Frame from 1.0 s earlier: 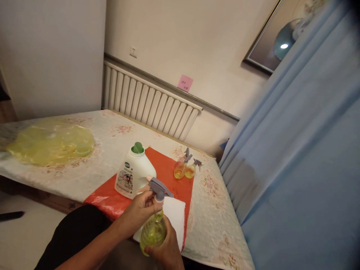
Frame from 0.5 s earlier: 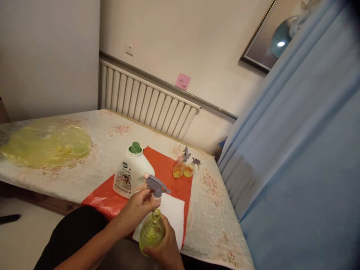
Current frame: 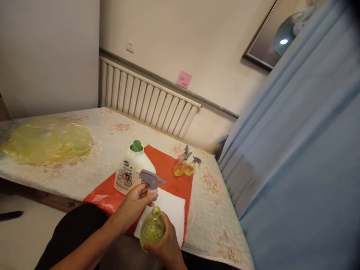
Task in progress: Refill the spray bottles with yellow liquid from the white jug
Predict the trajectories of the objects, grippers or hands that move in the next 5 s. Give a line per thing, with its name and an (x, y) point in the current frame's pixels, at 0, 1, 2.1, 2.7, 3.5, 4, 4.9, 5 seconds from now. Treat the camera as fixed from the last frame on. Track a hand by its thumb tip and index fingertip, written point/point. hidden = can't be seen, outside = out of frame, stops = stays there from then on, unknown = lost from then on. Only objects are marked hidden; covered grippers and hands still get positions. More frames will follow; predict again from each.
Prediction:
ribbed yellow spray bottle: (152, 229) (150, 225) (162, 160) (153, 149) (152, 146) (150, 145) (144, 139) (144, 139)
gray spray head with pink trigger: (151, 180) (127, 169) (99, 202) (100, 199) stops
left hand: (159, 194)/(156, 194) (146, 184)/(145, 184) (103, 209)/(108, 206) (105, 206)/(111, 204) stops
right hand: (145, 246)/(152, 219) (143, 243)/(150, 216) (162, 168)/(163, 152) (161, 154)/(155, 141) (162, 149)/(155, 139) (161, 146)/(154, 137) (150, 136)/(144, 133) (150, 137)/(144, 133)

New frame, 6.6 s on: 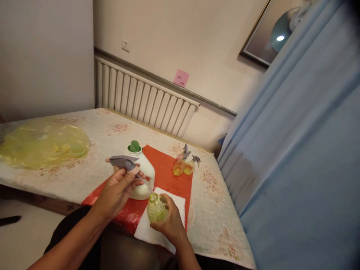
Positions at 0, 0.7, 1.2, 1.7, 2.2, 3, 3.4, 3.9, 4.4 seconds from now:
ribbed yellow spray bottle: (157, 210) (154, 214) (149, 226) (149, 228) (154, 224) (151, 227) (152, 228) (151, 230) (150, 231)
gray spray head with pink trigger: (126, 164) (149, 184) (154, 186) (155, 186) (160, 183) (161, 184) (164, 185) (164, 187) (161, 188)
left hand: (137, 171)/(140, 168) (155, 195)/(157, 191) (156, 197)/(163, 197) (156, 197)/(162, 196) (163, 195)/(162, 191) (161, 195)/(163, 191) (162, 195)/(163, 190) (163, 196)/(166, 188) (163, 196)/(164, 190)
right hand: (152, 226)/(160, 195) (147, 228)/(156, 197) (142, 243)/(148, 210) (144, 242)/(149, 211) (146, 237)/(154, 207) (146, 242)/(151, 212) stops

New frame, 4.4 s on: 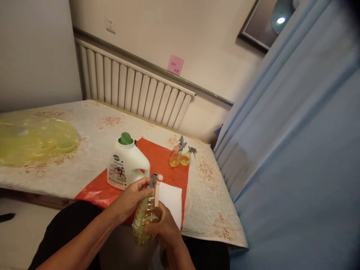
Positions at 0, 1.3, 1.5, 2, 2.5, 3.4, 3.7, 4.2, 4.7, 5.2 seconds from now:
ribbed yellow spray bottle: (145, 222) (147, 221) (149, 215) (153, 205) (155, 209) (155, 210) (155, 210) (154, 213) stops
gray spray head with pink trigger: (154, 181) (154, 180) (155, 179) (158, 172) (161, 173) (162, 174) (163, 174) (163, 176) (160, 178) (158, 177)
left hand: (156, 188)/(158, 182) (155, 190)/(156, 187) (156, 188)/(158, 188) (161, 182)/(163, 181) (163, 183)/(164, 180) (160, 181)/(161, 179) stops
right hand: (141, 234)/(146, 206) (142, 236)/(147, 205) (142, 232)/(150, 198) (147, 219)/(156, 190) (149, 221)/(157, 191) (149, 222)/(158, 191) (149, 223)/(158, 192) (149, 226)/(157, 194) stops

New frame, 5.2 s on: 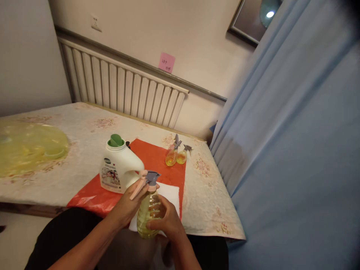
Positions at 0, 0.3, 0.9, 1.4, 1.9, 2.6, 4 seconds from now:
right hand: (144, 228)/(151, 197) (144, 227)/(150, 197) (146, 232)/(148, 202) (147, 231)/(149, 202) (148, 228)/(149, 202) (147, 229)/(149, 203) (151, 225)/(152, 199)

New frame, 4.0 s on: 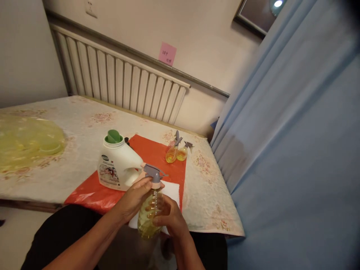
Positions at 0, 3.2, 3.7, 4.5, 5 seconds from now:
ribbed yellow spray bottle: (151, 215) (134, 142) stops
gray spray head with pink trigger: (154, 174) (135, 128) stops
ribbed yellow spray bottle: (171, 155) hidden (171, 155) (144, 222) (145, 234)
gray spray head with green trigger: (178, 142) hidden (177, 143) (155, 189) (157, 197)

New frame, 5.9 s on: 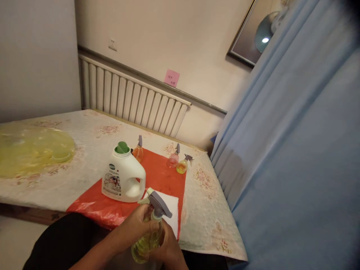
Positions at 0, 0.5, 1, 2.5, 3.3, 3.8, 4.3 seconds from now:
ribbed yellow spray bottle: (146, 241) (145, 240) (146, 241) (148, 235) (155, 168) (143, 150) (138, 146)
gray spray head with green trigger: (159, 205) (158, 204) (156, 203) (133, 179) (77, 211) stops
left hand: (161, 222)/(163, 209) (159, 222)/(163, 207) (158, 218)/(163, 209) (142, 190)/(146, 188) (82, 217)/(86, 211) (82, 217)/(87, 204) (82, 217)/(84, 211)
right hand: (142, 262)/(147, 219) (140, 260)/(146, 217) (140, 260)/(146, 219) (141, 256)/(147, 222) (153, 177)/(156, 160) (149, 156)/(146, 142) (148, 151)/(141, 139)

